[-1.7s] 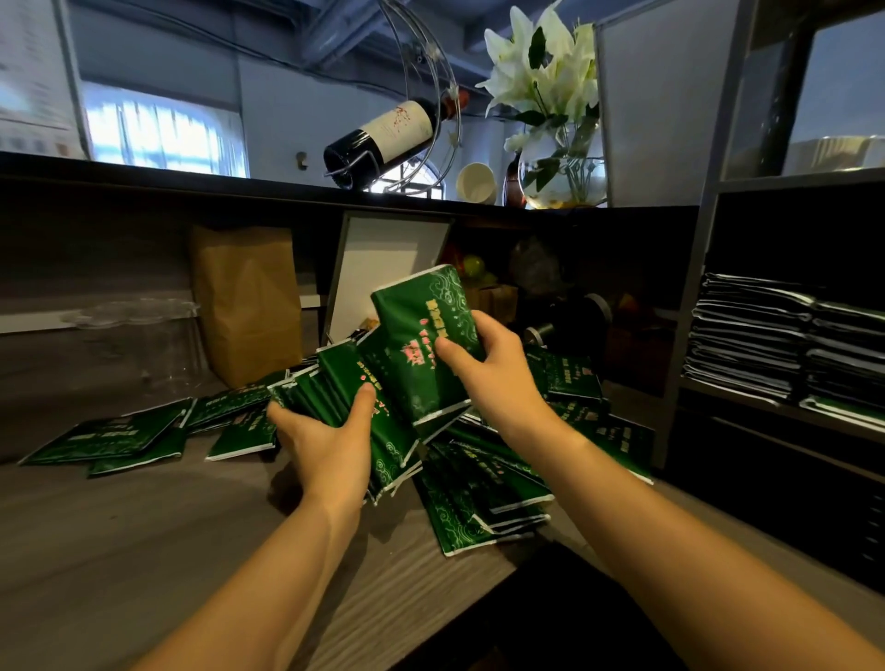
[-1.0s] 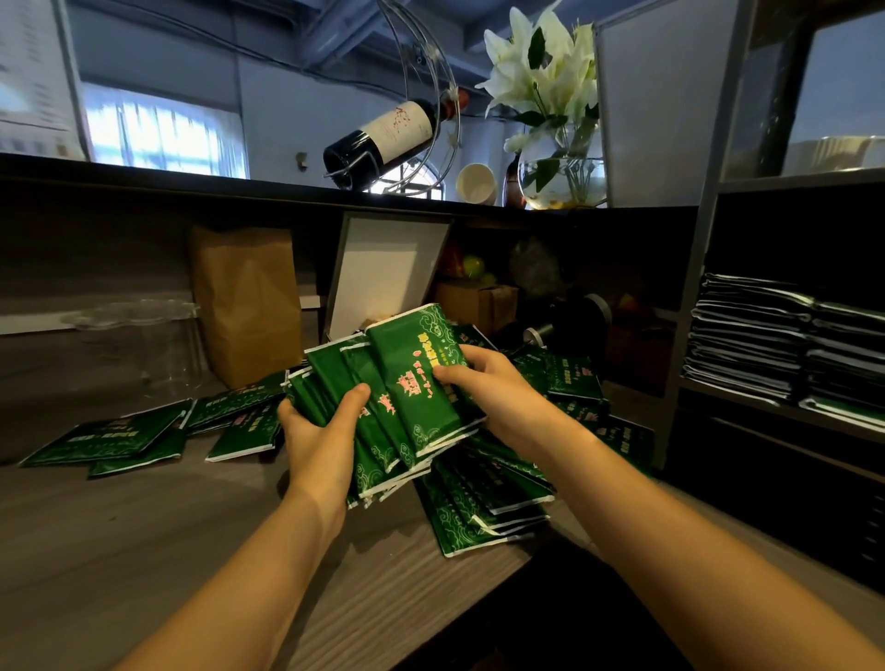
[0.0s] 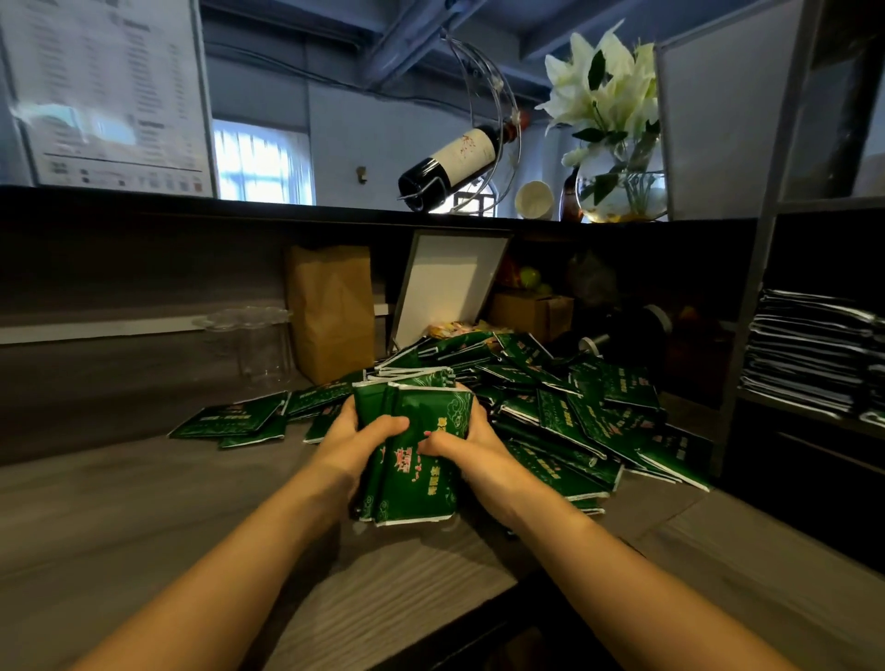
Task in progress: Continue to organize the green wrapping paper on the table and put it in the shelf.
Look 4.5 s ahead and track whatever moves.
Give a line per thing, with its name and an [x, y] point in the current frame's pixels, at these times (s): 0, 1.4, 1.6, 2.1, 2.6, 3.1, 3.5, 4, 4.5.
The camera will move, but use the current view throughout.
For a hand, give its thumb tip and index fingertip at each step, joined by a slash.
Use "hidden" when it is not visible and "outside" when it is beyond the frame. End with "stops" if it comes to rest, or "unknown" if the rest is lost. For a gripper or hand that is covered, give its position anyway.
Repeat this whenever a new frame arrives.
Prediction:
stack of green packets: [411, 454] [405, 460] [401, 461] [396, 461] [394, 459] [396, 459] [431, 431] [634, 398] outside
left hand: [404, 422]/[395, 392] [418, 460]/[380, 372] [404, 436]/[383, 383] [379, 429]/[369, 376] [396, 424]/[363, 370] [405, 440]/[373, 381] [453, 424]/[415, 367] [664, 407]/[586, 365] outside
right hand: [406, 454]/[424, 388] [421, 367]/[399, 380] [447, 366]/[410, 378] [453, 368]/[410, 386] [457, 361]/[402, 383] [391, 474]/[403, 401] [419, 422]/[424, 386] [620, 360]/[593, 379] outside

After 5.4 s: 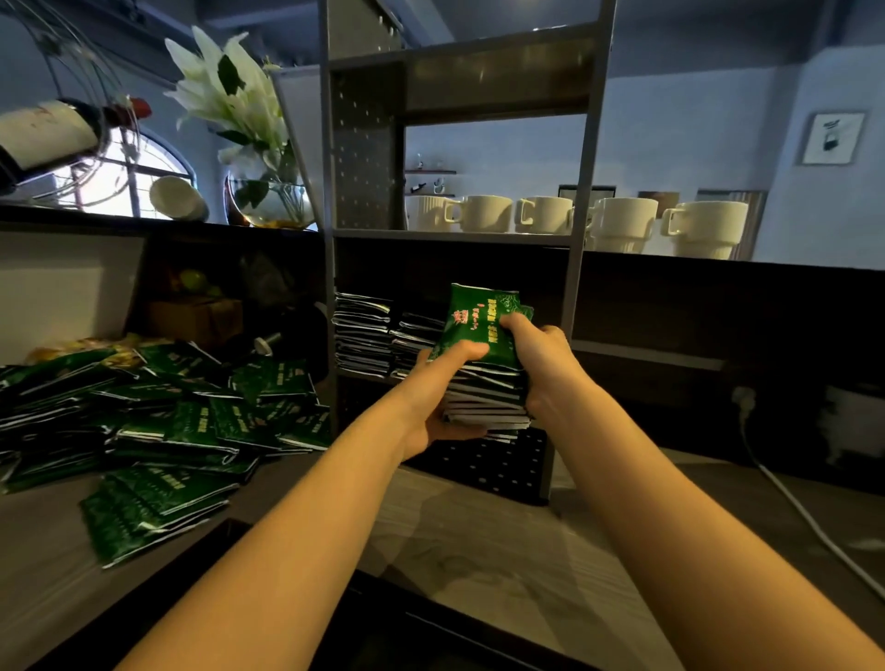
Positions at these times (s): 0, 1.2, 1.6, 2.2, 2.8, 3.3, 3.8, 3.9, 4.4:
stack of green packets: [487, 362] [501, 371] [501, 368] [510, 360] [504, 356] [504, 356] hidden hidden hidden
stack of green packets: hidden hidden hidden hidden hidden hidden [196, 426] [199, 427] [173, 406]
left hand: [497, 344]/[478, 353] [474, 343]/[460, 369] [490, 412]/[480, 426] [498, 388]/[489, 410] [404, 381]/[387, 391] [138, 445]/[126, 447] [140, 468]/[125, 472] [135, 462]/[124, 472] [121, 437]/[136, 453]
right hand: [496, 313]/[518, 330] [499, 381]/[483, 300] [498, 371]/[486, 295] [509, 353]/[496, 288] [415, 346]/[412, 316] [198, 418]/[203, 397] [178, 455]/[180, 406] [182, 453]/[178, 410] [194, 380]/[183, 387]

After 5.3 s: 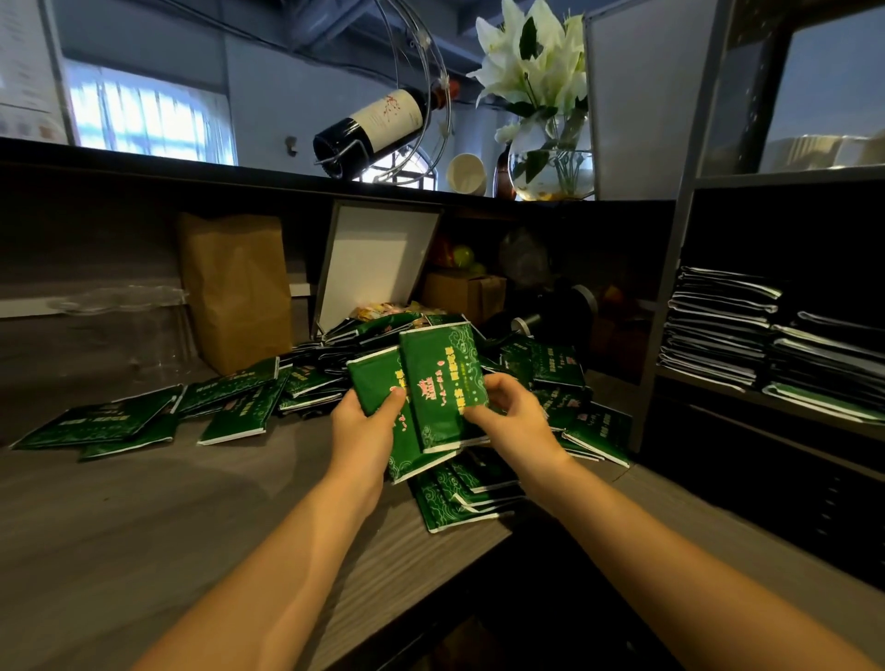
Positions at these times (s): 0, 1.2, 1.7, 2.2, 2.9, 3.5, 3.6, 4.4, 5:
stack of green packets: [422, 401] [393, 420] [399, 427] [403, 430] [418, 423] [396, 416] [386, 412] [412, 427] [443, 434]
green packet: hidden hidden hidden [517, 422] [458, 381] [399, 411] hidden hidden hidden
green packet: hidden hidden hidden hidden hidden [465, 402] [466, 402] [481, 390] [445, 423]
left hand: [400, 387]/[399, 375] [378, 393]/[378, 392] [383, 407]/[381, 396] [387, 407]/[386, 396] [402, 401]/[398, 391] [365, 396]/[371, 389] [355, 393]/[368, 391] [401, 388]/[403, 376] [441, 386]/[431, 380]
right hand: [465, 407]/[464, 391] [502, 386]/[499, 388] [497, 403]/[504, 397] [521, 423]/[547, 382] [459, 397]/[447, 369] [476, 397]/[465, 371] [470, 422]/[469, 380] [487, 335]/[474, 334] [454, 369]/[444, 369]

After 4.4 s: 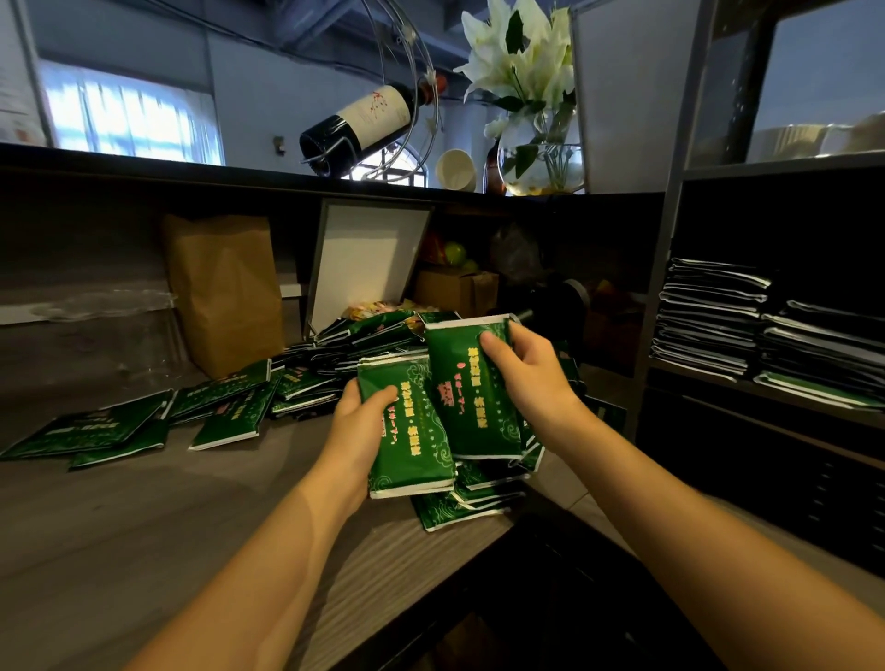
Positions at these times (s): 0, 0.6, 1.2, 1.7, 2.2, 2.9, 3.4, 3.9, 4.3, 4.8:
stack of green packets: [407, 426] [438, 433] [365, 411] [395, 414] [429, 422] [374, 420] [396, 421] [382, 418] stops
green packet: [474, 387] [439, 422] hidden hidden hidden hidden hidden hidden hidden hidden
green packet: hidden hidden [453, 408] [471, 382] [430, 417] hidden hidden hidden hidden hidden
green packet: hidden hidden hidden hidden hidden [464, 375] [408, 419] [383, 408] hidden hidden
green packet: hidden hidden hidden hidden hidden hidden hidden [473, 423] [476, 428] [486, 376]
left hand: [394, 387]/[396, 375] [435, 384]/[425, 378] [353, 378]/[340, 385] [388, 386]/[383, 375] [420, 383]/[409, 379] [366, 387]/[350, 397] [354, 358]/[368, 398] [371, 391]/[364, 399] [367, 376]/[368, 392] [375, 384]/[363, 391]
right hand: [480, 332]/[466, 331] [447, 367]/[436, 367] [456, 430]/[456, 388] [485, 341]/[465, 342] [459, 362]/[461, 338] [471, 378]/[476, 397] [399, 413]/[389, 407] [483, 398]/[473, 385] [477, 436]/[499, 394] [491, 360]/[495, 329]

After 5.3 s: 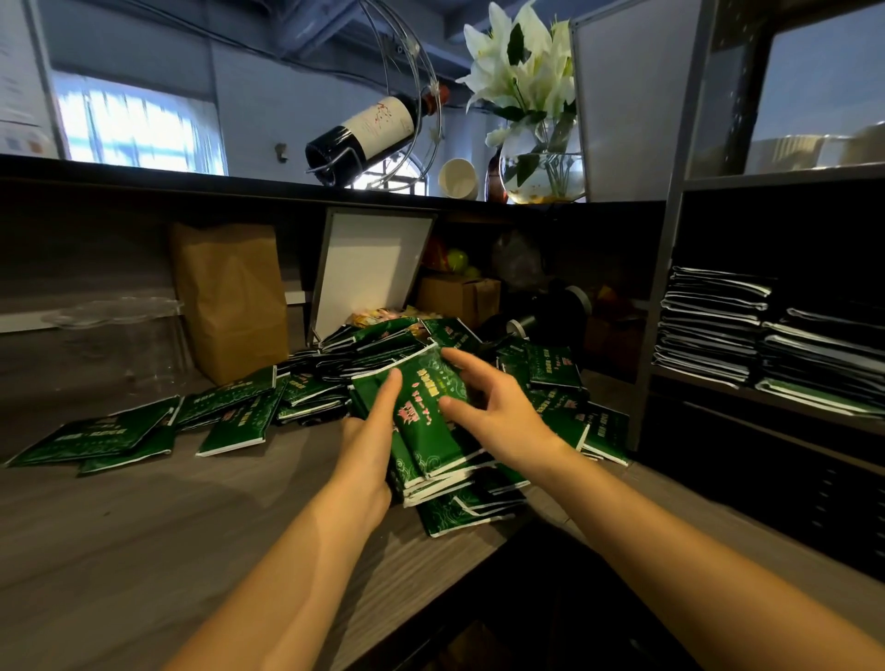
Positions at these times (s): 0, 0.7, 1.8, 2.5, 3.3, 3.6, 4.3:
stack of green packets: [419, 426] [433, 413] [412, 414] [407, 418] [394, 413] stops
green packet: hidden hidden [523, 401] [444, 396] [398, 413] hidden hidden
green packet: hidden hidden hidden hidden [497, 444] [499, 447] [495, 378]
left hand: [412, 373]/[399, 398] [451, 404]/[414, 349] [404, 393]/[390, 374] [408, 390]/[380, 386] [384, 391]/[363, 380] [389, 391]/[370, 377] [393, 389]/[374, 375]
right hand: [434, 400]/[434, 349] [442, 415]/[442, 365] [523, 386]/[516, 370] [448, 395]/[451, 381] [493, 432]/[494, 415] [486, 435]/[494, 427] [503, 376]/[497, 366]

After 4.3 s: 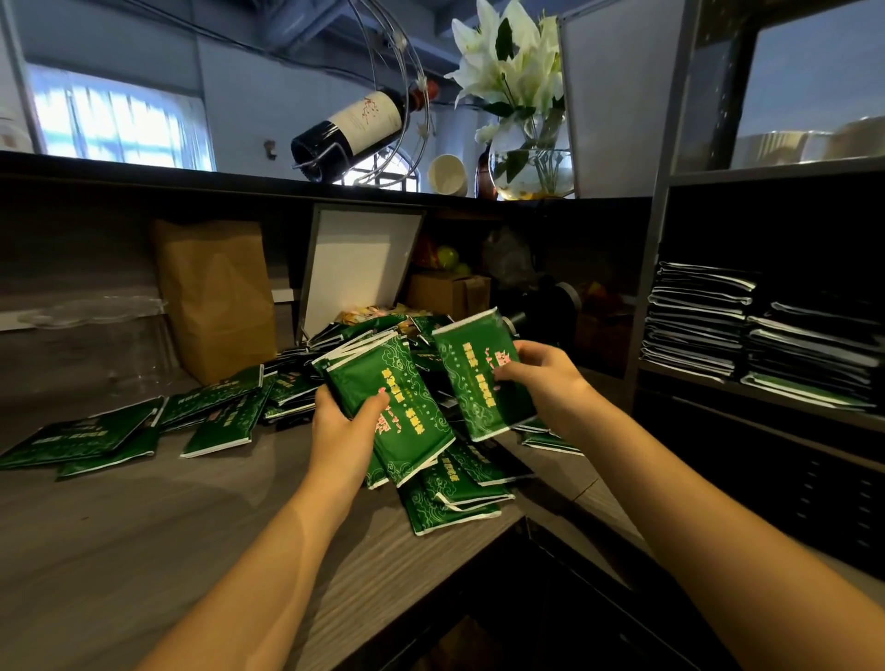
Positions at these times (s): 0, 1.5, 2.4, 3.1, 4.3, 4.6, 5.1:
stack of green packets: [389, 408] [388, 415] [384, 419] [346, 397] [363, 418] [355, 406] [341, 405]
green packet: [484, 375] [405, 411] [391, 415] hidden hidden hidden hidden
green packet: hidden hidden hidden [484, 451] [400, 422] [371, 405] hidden
green packet: hidden hidden hidden [451, 473] [461, 472] [464, 472] [483, 405]
left hand: [381, 387]/[362, 373] [352, 383]/[303, 394] [380, 386]/[343, 394] [371, 366]/[301, 354] [380, 377]/[302, 400] [356, 375]/[284, 395] [340, 378]/[274, 399]
right hand: [492, 373]/[486, 362] [419, 385]/[421, 376] [434, 402]/[408, 376] [470, 441]/[483, 429] [416, 411]/[385, 390] [443, 464]/[464, 418] [477, 405]/[486, 375]

